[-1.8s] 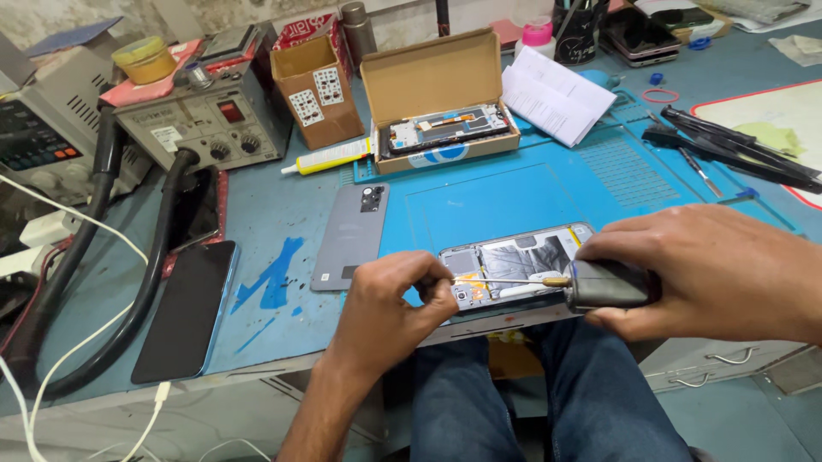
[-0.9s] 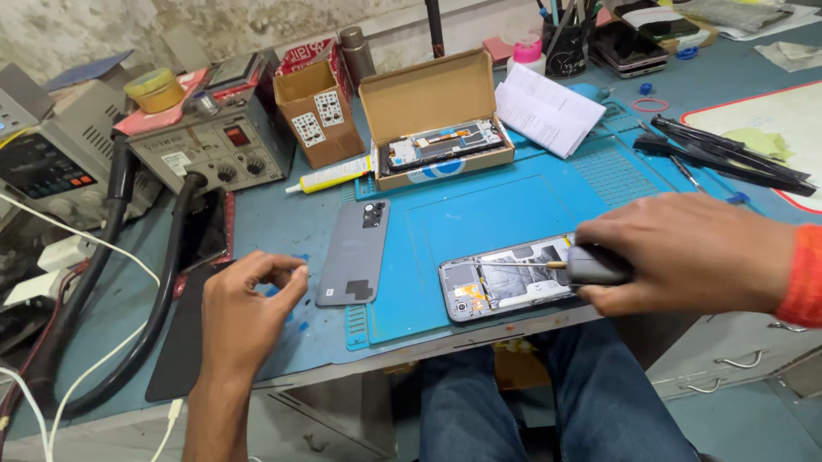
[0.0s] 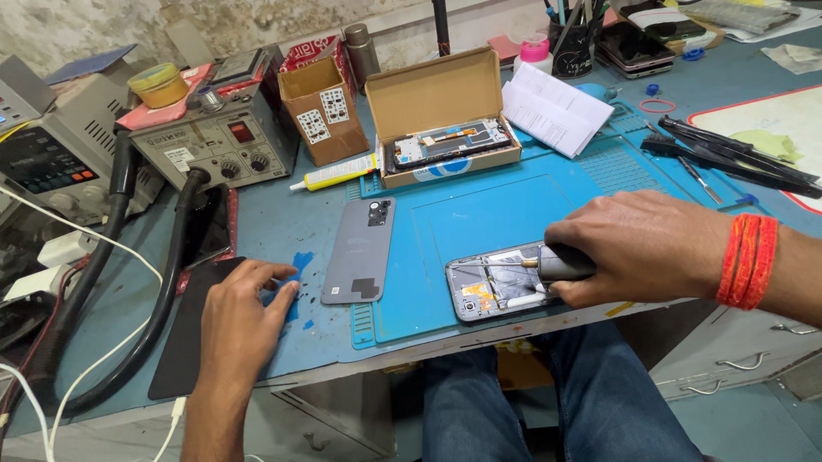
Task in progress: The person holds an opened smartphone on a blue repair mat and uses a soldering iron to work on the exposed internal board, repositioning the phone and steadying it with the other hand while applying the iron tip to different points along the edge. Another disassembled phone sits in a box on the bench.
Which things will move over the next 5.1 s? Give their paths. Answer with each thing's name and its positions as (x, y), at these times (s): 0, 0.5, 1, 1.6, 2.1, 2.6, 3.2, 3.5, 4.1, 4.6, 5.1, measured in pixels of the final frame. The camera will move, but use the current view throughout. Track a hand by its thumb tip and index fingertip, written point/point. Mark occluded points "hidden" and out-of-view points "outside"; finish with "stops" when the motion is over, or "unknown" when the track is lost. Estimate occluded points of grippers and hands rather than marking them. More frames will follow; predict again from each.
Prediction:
dark handheld iron-like tool with thin metal tip: (565, 263) (561, 285) (582, 285) (597, 271) (592, 266) (580, 263) (573, 263) (573, 262) (577, 257) (571, 259) (570, 257)
left hand: (297, 286)/(291, 278) (337, 289)/(328, 264) (423, 294)/(428, 292) (312, 272)/(308, 269) (305, 279)/(305, 269) (418, 304)/(388, 242) (482, 339)/(434, 225) stops
right hand: (560, 295)/(576, 261) (555, 318)/(543, 272) (575, 322)/(563, 272) (580, 306)/(574, 256) (580, 299)/(586, 259) (575, 294)/(581, 261) (569, 297)/(576, 264) (570, 294)/(575, 258) (574, 291)/(576, 252) (566, 294)/(575, 255) (564, 293)/(571, 255)

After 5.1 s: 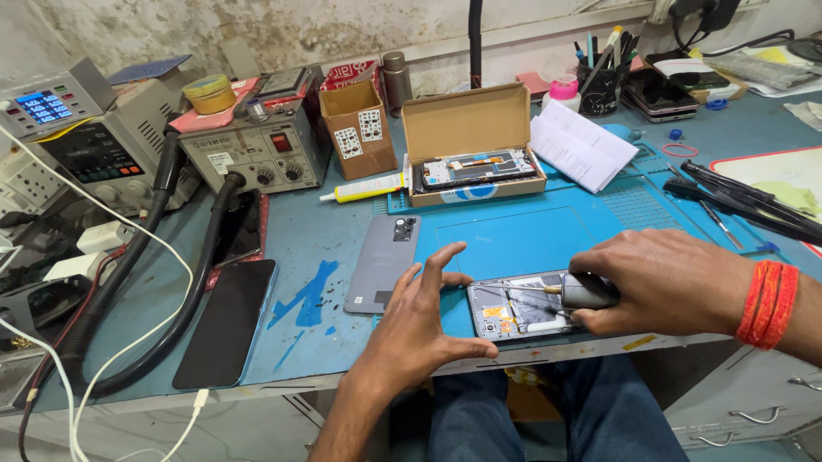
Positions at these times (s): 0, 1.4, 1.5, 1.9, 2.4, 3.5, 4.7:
dark handheld iron-like tool with thin metal tip: (588, 291) (593, 302) (594, 304) (597, 311) (601, 332) (545, 419) (537, 407)
right hand: (581, 325)/(589, 289) (589, 334)/(592, 297) (590, 337)/(591, 299) (593, 344)/(579, 297) (596, 368)/(606, 331) (550, 419)/(519, 399) (510, 351)/(503, 387)

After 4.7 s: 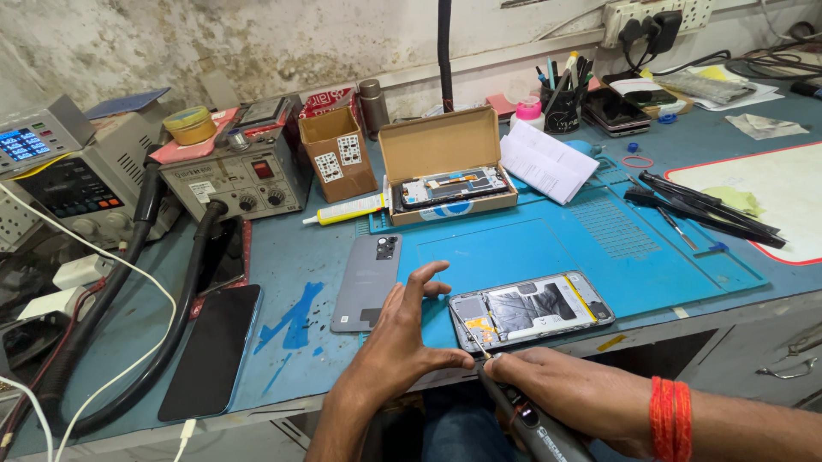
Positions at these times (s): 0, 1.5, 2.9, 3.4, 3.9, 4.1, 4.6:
dark handheld iron-like tool with thin metal tip: (521, 413) (584, 363) (623, 264) stops
left hand: (474, 376)/(442, 264) (433, 351)/(437, 351) (445, 279)/(439, 280) (323, 287)/(318, 291) (300, 304)/(294, 305) (322, 299)/(321, 275) (491, 360)/(471, 283)
right hand: (493, 360)/(489, 396) (577, 395)/(553, 340) (603, 286)/(607, 257) (602, 289)/(605, 260) (604, 288)/(604, 260) (608, 291)/(602, 252) (599, 291)/(598, 252)

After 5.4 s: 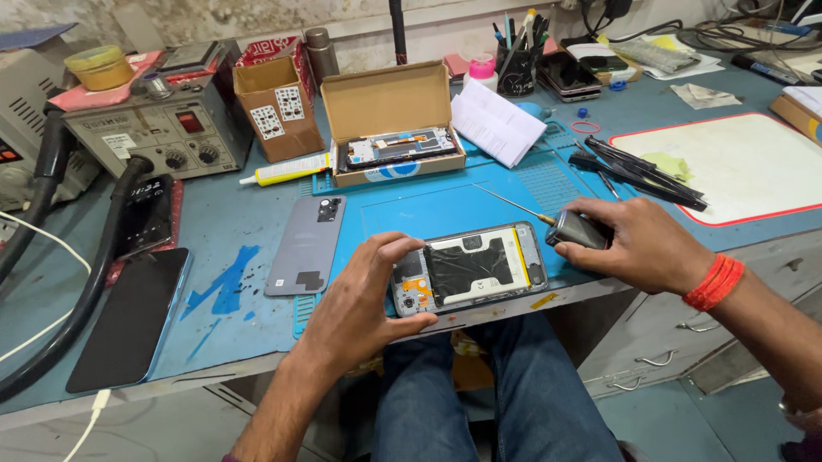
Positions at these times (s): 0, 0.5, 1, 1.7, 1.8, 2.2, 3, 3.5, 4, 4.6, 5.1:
dark handheld iron-like tool with thin metal tip: (579, 232) (582, 231) (592, 294) (572, 334) (587, 332) (679, 324) (696, 346) (700, 334) (703, 328) stops
left hand: (433, 324)/(413, 241) (433, 324)/(406, 223) (437, 325)/(412, 223) (442, 323)/(413, 221) (440, 321)/(413, 220) (438, 321)/(415, 222) (438, 326)/(420, 231) (439, 324)/(418, 232) (439, 325)/(418, 236) (438, 325)/(412, 236) (436, 323)/(411, 234)
right hand: (558, 253)/(566, 220) (560, 253)/(569, 219) (560, 301)/(591, 288) (540, 333)/(563, 315) (555, 331)/(574, 309) (652, 337)/(657, 314) (671, 362)/(679, 321) (676, 352)/(680, 309) (683, 349)/(689, 306) (691, 348)/(694, 298) (691, 354)/(692, 301)

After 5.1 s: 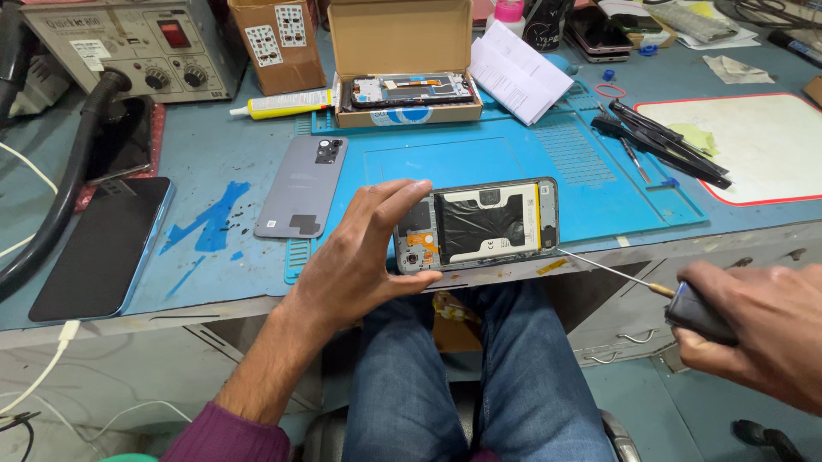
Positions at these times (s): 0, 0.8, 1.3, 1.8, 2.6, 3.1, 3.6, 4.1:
dark handheld iron-like tool with thin metal tip: (701, 313) (724, 218) (720, 211) (708, 215) (723, 233) (723, 213) (712, 220) (719, 218)
opened smartphone with exposed battery and orange flex: (477, 226) (483, 207) stops
left hand: (435, 283)/(421, 184) (430, 254)/(444, 149) (432, 249)/(451, 142) (431, 241)/(449, 141) (432, 260)/(439, 162) (436, 254)/(452, 155) (441, 252)/(453, 152) (432, 256)/(445, 157)
right hand: (684, 335)/(691, 284) (733, 240)/(673, 192) (731, 225)/(668, 189) (716, 239)/(657, 197) (732, 251)/(683, 206) (737, 235)/(668, 184) (737, 231)/(668, 196) (734, 237)/(669, 196)

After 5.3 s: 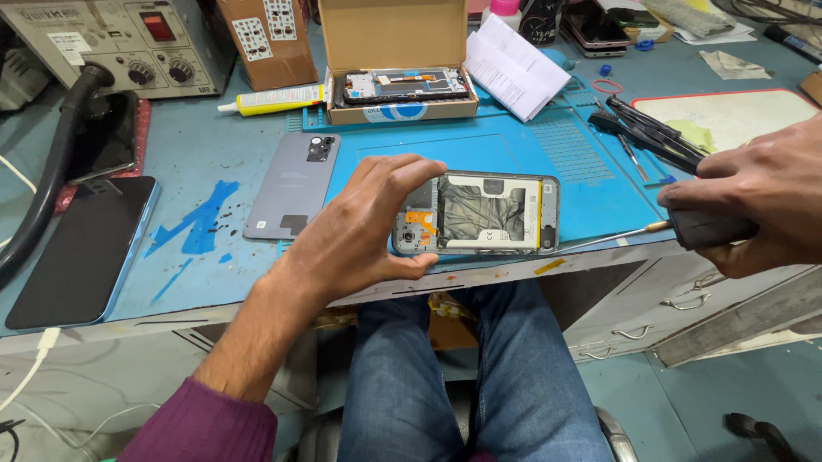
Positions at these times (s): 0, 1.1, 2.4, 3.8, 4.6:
dark handheld iron-like tool with thin metal tip: (710, 226) (604, 258) (671, 280) (652, 348) (622, 359)
opened smartphone with exposed battery and orange flex: (477, 213) (476, 236) stops
left hand: (430, 265)/(435, 163) (436, 291)/(431, 209) (437, 292)/(430, 204) (439, 286)/(430, 195) (439, 285)/(430, 197)
right hand: (721, 243)/(665, 199) (553, 258)/(596, 226) (631, 267)/(661, 241) (623, 363)/(635, 321) (592, 365)/(609, 327)

